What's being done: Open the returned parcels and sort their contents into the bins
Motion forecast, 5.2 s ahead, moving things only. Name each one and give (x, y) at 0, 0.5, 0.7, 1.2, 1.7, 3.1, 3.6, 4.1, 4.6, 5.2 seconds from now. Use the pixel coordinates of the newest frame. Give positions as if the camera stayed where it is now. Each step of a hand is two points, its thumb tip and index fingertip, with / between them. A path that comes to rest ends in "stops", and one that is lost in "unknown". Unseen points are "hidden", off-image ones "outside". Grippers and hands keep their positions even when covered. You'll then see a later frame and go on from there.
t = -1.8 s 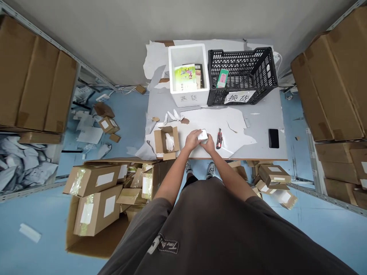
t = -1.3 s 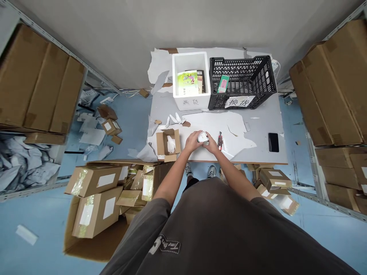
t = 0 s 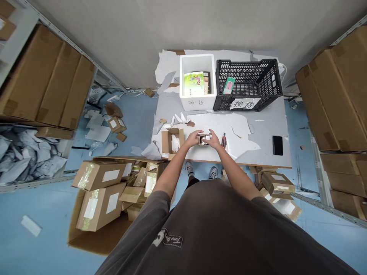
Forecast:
small green and white product box: (203, 140) (206, 140) (205, 140) (205, 142) (205, 139) (203, 155) stops
white tumbler with lid: hidden (205, 140) (204, 139) (204, 140) (206, 133) (207, 117) (210, 118) (207, 115) (211, 117) (212, 117)
left hand: (199, 140)/(204, 133) (205, 147)/(205, 135) (205, 146)/(205, 135) (205, 147)/(205, 135) (207, 147)/(205, 133) (211, 128)/(199, 97) (213, 129)/(199, 93) (216, 129)/(194, 92) (217, 133)/(199, 87) (218, 132)/(195, 88)
right hand: (202, 140)/(207, 129) (210, 138)/(211, 133) (207, 140)/(207, 136) (205, 146)/(206, 142) (209, 132)/(206, 124) (205, 142)/(210, 108) (207, 142)/(213, 106) (204, 144)/(213, 108) (209, 146)/(215, 107) (207, 143)/(219, 105)

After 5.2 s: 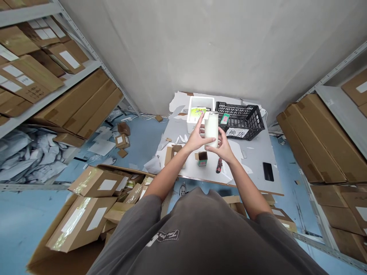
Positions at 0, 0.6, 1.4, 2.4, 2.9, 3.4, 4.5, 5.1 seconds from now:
white tumbler with lid: (212, 131) (211, 130) (206, 143) (202, 154) (202, 159) (201, 159) hidden hidden
right hand: (207, 148)/(216, 125) (206, 149)/(216, 126) (204, 156)/(208, 136) (205, 154)/(206, 159) (206, 153)/(205, 159) (204, 159)/(203, 157) (204, 164)/(202, 161) (200, 162)/(203, 155)

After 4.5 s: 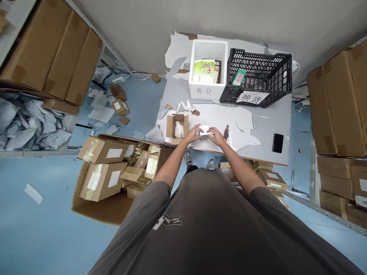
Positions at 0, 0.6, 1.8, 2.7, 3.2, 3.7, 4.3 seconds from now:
small green and white product box: (204, 131) (202, 127) (248, 79) (250, 81) stops
small open cardboard box with white padding: (177, 128) (177, 128) (177, 128) (177, 128) (178, 128) (181, 126) (284, 153)
left hand: (202, 137)/(203, 133) (204, 134)/(198, 126) unknown
right hand: (207, 136)/(206, 133) (203, 134)/(206, 125) (252, 80)/(254, 74) (220, 92)/(228, 75) (178, 137)/(178, 126) (183, 139)/(183, 136) (267, 168)/(273, 164)

